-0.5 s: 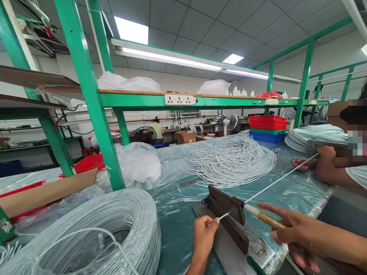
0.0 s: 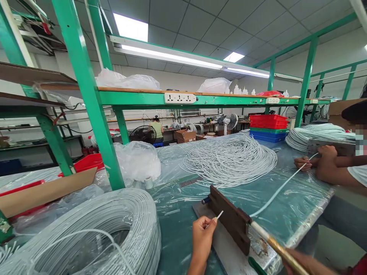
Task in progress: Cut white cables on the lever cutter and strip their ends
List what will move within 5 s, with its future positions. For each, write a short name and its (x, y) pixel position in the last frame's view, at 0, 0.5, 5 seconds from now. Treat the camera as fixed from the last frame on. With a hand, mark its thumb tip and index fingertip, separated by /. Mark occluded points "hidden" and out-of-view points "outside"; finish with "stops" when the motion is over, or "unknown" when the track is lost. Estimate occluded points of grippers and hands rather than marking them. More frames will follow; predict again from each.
lever cutter with wooden handle: (237, 199) (232, 191) (203, 165)
white cable: (220, 215) (203, 205) (250, 191)
left hand: (218, 215)/(212, 229) (204, 211)/(207, 222) unknown

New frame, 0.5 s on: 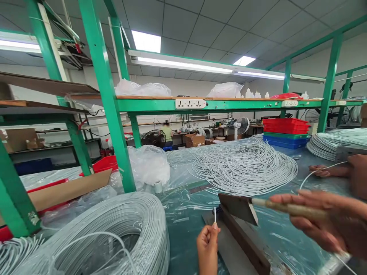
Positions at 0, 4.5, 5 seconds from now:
lever cutter with wooden handle: (248, 202) (214, 172) (214, 172)
white cable: (215, 215) (269, 204) (272, 209)
right hand: (290, 179)/(269, 190) (275, 196)/(271, 197) unknown

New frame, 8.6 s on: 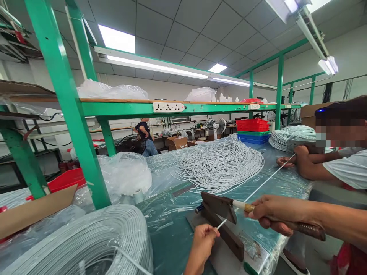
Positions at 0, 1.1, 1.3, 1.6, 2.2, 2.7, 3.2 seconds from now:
lever cutter with wooden handle: (231, 205) (235, 212) (235, 213) (236, 215) (232, 209) (199, 173) (193, 176)
white cable: (255, 192) (251, 196) (251, 196) (252, 196) (200, 212) (200, 216) (197, 215)
left hand: (215, 226)/(218, 235) (221, 221)/(216, 235) (221, 221)/(216, 234) (221, 221)/(217, 234) (200, 214)/(202, 227) (199, 219)/(205, 233) (198, 217)/(203, 230)
right hand: (252, 216)/(254, 219) (262, 240)/(256, 236) (265, 246)/(259, 239) (273, 249)/(256, 237) (261, 222)/(246, 211) (199, 139)/(191, 149) (180, 159)/(180, 158)

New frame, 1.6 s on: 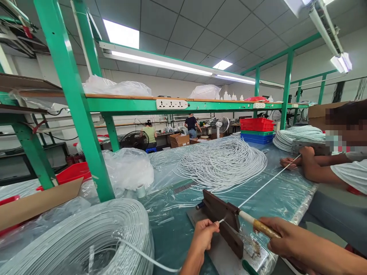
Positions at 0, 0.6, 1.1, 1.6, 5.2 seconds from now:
lever cutter with wooden handle: (236, 212) (233, 206) (200, 169) (194, 172) (195, 171)
white cable: (253, 194) (201, 208) (201, 211) (198, 210) hidden
left hand: (222, 217)/(217, 229) (201, 210)/(203, 221) (200, 214)/(205, 228) (198, 212)/(203, 224) unknown
right hand: (273, 246)/(256, 234) (262, 220)/(247, 209) (202, 136)/(193, 146) (182, 155)/(182, 154) unknown

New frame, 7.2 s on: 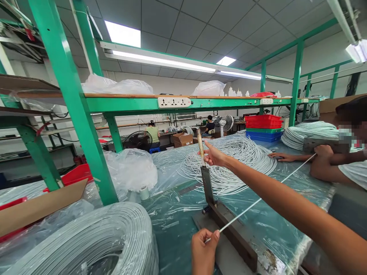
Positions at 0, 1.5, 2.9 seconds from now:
lever cutter with wooden handle: (205, 172) (243, 212) (246, 217)
white cable: (252, 205) (269, 197) (267, 199)
left hand: (218, 227)/(212, 244) (220, 236)/(222, 244) (224, 231)/(218, 245)
right hand: (206, 140)/(198, 155) (282, 235)/(275, 228) (295, 272)/(274, 243)

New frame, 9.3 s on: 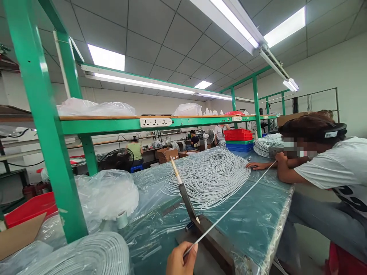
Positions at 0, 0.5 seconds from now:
left hand: (196, 242)/(197, 258) (198, 244)/(191, 267)

